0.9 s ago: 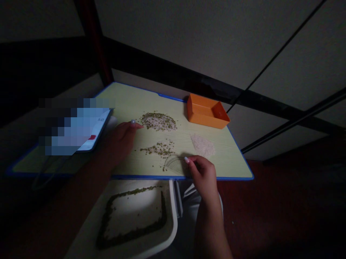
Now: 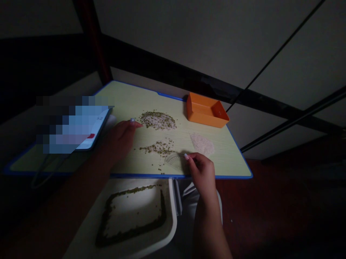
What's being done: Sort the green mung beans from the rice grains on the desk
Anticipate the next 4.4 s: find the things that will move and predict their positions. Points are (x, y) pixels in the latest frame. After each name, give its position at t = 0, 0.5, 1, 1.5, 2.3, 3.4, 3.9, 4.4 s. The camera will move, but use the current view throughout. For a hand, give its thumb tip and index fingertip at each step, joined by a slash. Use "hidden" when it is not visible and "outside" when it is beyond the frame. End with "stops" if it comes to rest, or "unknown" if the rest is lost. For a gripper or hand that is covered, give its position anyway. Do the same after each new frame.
clear plastic protractor: (175, 160) (175, 161) (173, 161) (174, 162) (170, 158) (165, 160) (161, 160) (163, 157)
right hand: (187, 156)/(184, 162) (187, 157)/(183, 162) (185, 155)/(182, 161) (185, 157)/(183, 164) (182, 154)/(179, 160) (177, 154)/(175, 162) (173, 155)/(170, 161) (174, 152)/(172, 159)

